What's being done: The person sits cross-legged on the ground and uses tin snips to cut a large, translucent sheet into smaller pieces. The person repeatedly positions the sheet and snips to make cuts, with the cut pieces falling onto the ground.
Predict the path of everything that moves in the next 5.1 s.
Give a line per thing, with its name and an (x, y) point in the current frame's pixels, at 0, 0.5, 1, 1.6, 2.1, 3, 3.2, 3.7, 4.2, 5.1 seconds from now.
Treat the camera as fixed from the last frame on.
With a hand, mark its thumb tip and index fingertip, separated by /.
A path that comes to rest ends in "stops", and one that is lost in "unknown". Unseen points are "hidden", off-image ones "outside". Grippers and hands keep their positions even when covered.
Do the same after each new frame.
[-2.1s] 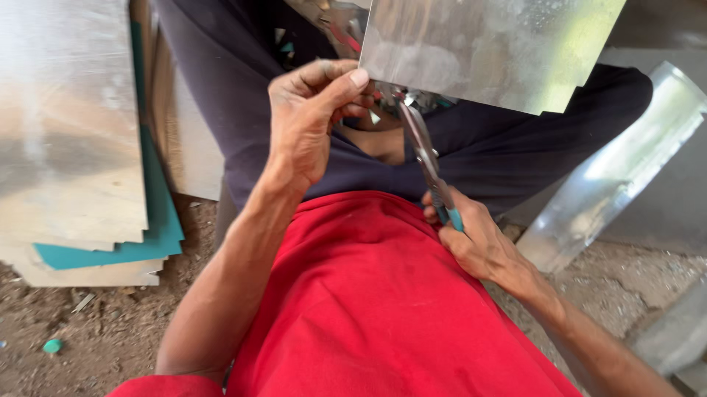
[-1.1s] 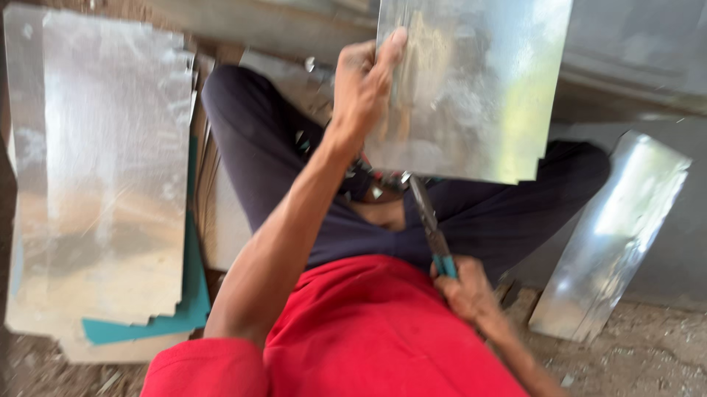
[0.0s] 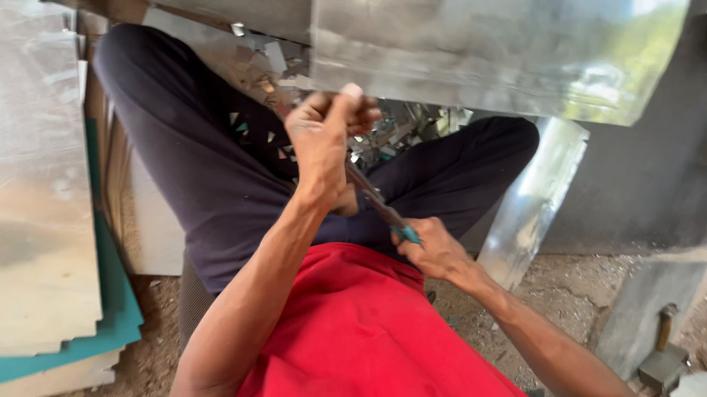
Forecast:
tin snips with teal handles: (381, 205) (394, 149) (416, 147) (433, 192) (407, 160) (403, 166) (447, 193) (465, 170) (452, 171) (402, 157)
shiny metal sheet: (492, 55) (470, 74) (484, 54) (433, 52) (453, 76) (421, 94) (441, 90) (382, 49) (368, 53) (397, 83)
left hand: (352, 86)/(358, 96) (332, 97)/(319, 91) (343, 52)/(336, 59) (453, 70)/(455, 86) (386, 87)/(388, 76) (387, 49)/(380, 54) (421, 69)/(412, 77) (481, 112)/(477, 110) (463, 99)/(456, 110) (363, 112)/(361, 111)
right hand: (406, 244)/(402, 242) (427, 202)/(404, 186) (454, 174)/(446, 180) (442, 232)/(432, 236) (411, 214)/(395, 197) (404, 219)/(391, 215) (431, 235)/(413, 211) (445, 214)/(432, 198) (431, 212)/(418, 203) (422, 213)/(391, 181)

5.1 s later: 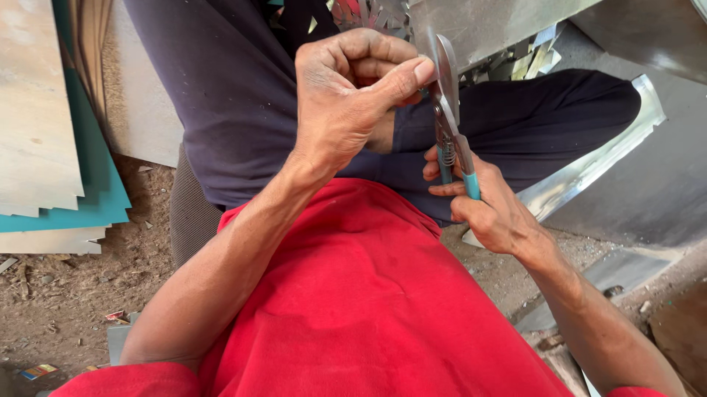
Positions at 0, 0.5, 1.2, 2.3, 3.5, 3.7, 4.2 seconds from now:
tin snips with teal handles: (452, 127) (456, 123) (459, 145) (511, 133) (500, 105) (468, 132) (443, 140)
shiny metal sheet: (492, 24) (508, 23) (495, 19) outside outside outside outside
left hand: (425, 64)/(421, 58) (427, 86)/(421, 86) (423, 43)/(423, 12) (568, 85)/(556, 74) (575, 47)/(556, 43) (560, 58)/(555, 31) (385, 10)/outside
right hand: (461, 207)/(428, 154) (466, 199)/(446, 169) (456, 207)/(451, 205) (464, 179)/(454, 156) (463, 168)/(448, 157) (441, 190)/(430, 177) (447, 198)/(440, 187)

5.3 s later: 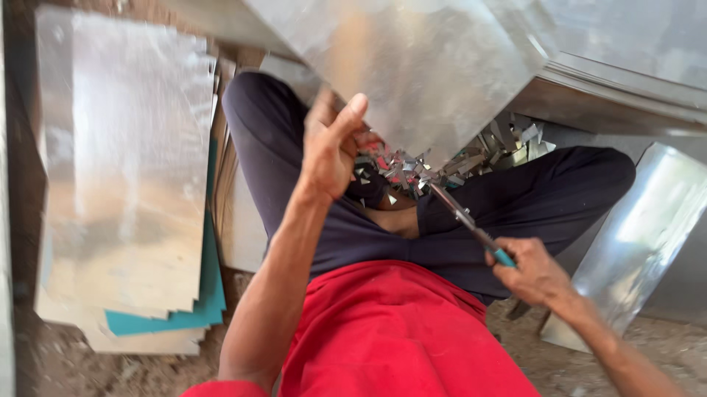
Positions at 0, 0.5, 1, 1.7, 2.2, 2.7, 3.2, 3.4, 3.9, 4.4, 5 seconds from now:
tin snips with teal handles: (473, 226) (487, 204) (514, 181) (494, 204) (491, 198) (485, 205) (451, 192) (427, 178) (420, 141) (459, 156) (463, 173)
shiny metal sheet: (409, 61) (577, 190) (612, 208) stops
shiny metal sheet: (635, 39) (635, 39) (635, 39) hidden hidden outside (507, 17) (456, 36) (384, 39) (434, 52) (485, 66)
left hand: (376, 114)/(366, 98) (594, 278)/(573, 264) (634, 251)/(628, 226) (420, 53)/(405, 20) (437, 10)/outside (465, 12)/outside (356, 90)/(355, 86) (343, 116)/(339, 105) (333, 121)/(300, 127) unknown
right hand: (490, 262)/(485, 258) (478, 255)/(469, 251) (496, 255)/(481, 247) (485, 247)/(471, 242) (482, 242)/(467, 237) (475, 247)/(460, 241) (460, 235)/(447, 228) (460, 228)/(429, 205) (465, 164)/(447, 158) (493, 198)/(490, 195) (474, 228)/(453, 211)

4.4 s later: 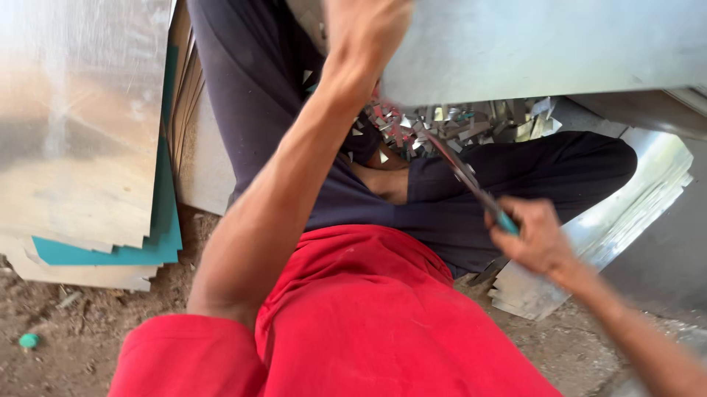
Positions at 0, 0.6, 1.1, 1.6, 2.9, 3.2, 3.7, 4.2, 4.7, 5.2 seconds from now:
tin snips with teal handles: (470, 182) (472, 204) (476, 197) (494, 208) (485, 230) (460, 192) (462, 196) (484, 222) (515, 199) (514, 198)
shiny metal sheet: (499, 97) (544, 118) (518, 124) (513, 113) (482, 126) (459, 121) (460, 122) (481, 107) (512, 67) (499, 62)
right hand: (496, 234)/(493, 228) (475, 265)/(454, 240) (490, 249)/(480, 239) (490, 261)/(476, 236) (488, 293)/(466, 259) (480, 265)/(447, 215) (473, 248)/(466, 243) (475, 265)/(465, 261) (473, 248)/(472, 212) (486, 232)/(476, 231)

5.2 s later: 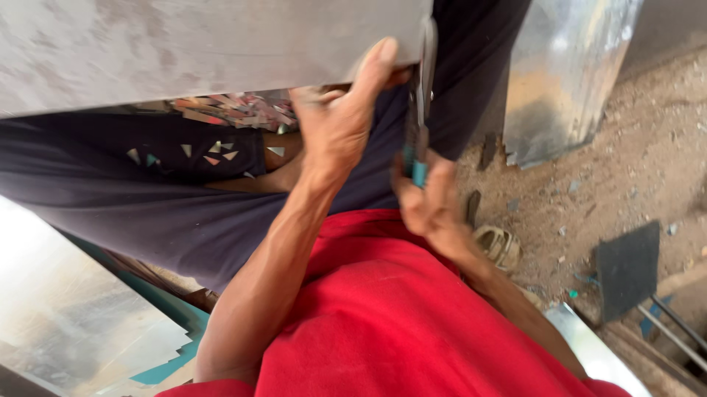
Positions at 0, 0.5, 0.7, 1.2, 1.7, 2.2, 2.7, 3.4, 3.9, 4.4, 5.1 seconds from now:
tin snips with teal handles: (420, 110) (428, 145) (403, 141) (260, 177) (260, 169) (382, 137) (394, 123) (366, 130) (396, 150) (345, 158) (344, 149)
shiny metal sheet: (204, 46) outside (237, 33) (122, 131) (151, 126) (196, 90) (226, 86) (189, 119) (214, 139) (205, 151) (214, 143)
left hand: (379, 55)/(376, 43) (165, 52)/(195, 39) (160, 130)/(153, 93) (113, 193)/(116, 175) (80, 166)/(114, 185) (316, 80)/(323, 70) (358, 67)/(351, 53) (281, 121)/(278, 122) (265, 147)/(242, 146) (217, 201)/(169, 175) (223, 194)/(181, 159)
right hand: (412, 171)/(407, 172) (426, 200)/(418, 197) (407, 197)/(396, 195) (314, 240)/(291, 223) (309, 223)/(305, 220) (389, 223)/(356, 183) (395, 201)/(373, 173) (383, 185)/(379, 177) (421, 195)/(411, 191) (404, 209)/(363, 181) (399, 203)/(371, 185)

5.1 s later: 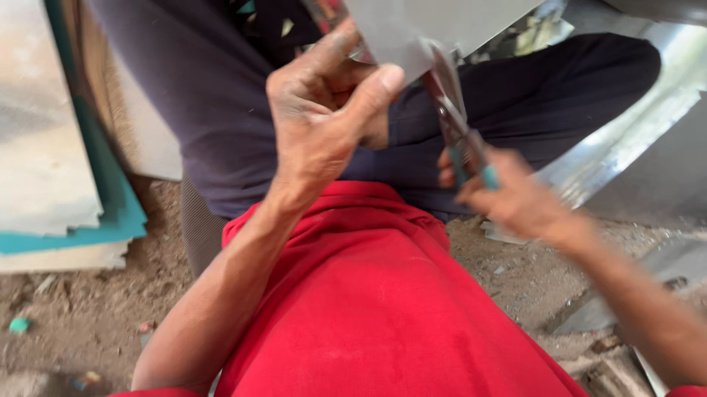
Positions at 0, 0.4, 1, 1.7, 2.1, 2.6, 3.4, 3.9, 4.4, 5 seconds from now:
tin snips with teal handles: (457, 124) (459, 124) (459, 169) (490, 170) (511, 166) (501, 156) (501, 165) (436, 153) (430, 129) (413, 130)
shiny metal sheet: (431, 24) (457, 22) outside outside outside outside (493, 5) (544, 32) outside outside
left hand: (390, 78)/(372, 14) (448, 63)/(434, 5) (455, 64)/(444, 24) (500, 65)/(489, 66) (529, 86)/(505, 90) (548, 89)/(539, 95) (507, 64)/(499, 64) (392, 56)/(386, 35) (401, 35)/(380, 15) outside/(50, 10)
right hand: (477, 199)/(451, 170) (461, 203)/(438, 166) (454, 224)/(438, 217) (461, 227)/(448, 197) (472, 226)/(460, 191) (466, 219)/(451, 205) (472, 222)/(456, 215) (450, 229)/(426, 201) (451, 196)/(448, 195) (410, 178)/(397, 174)

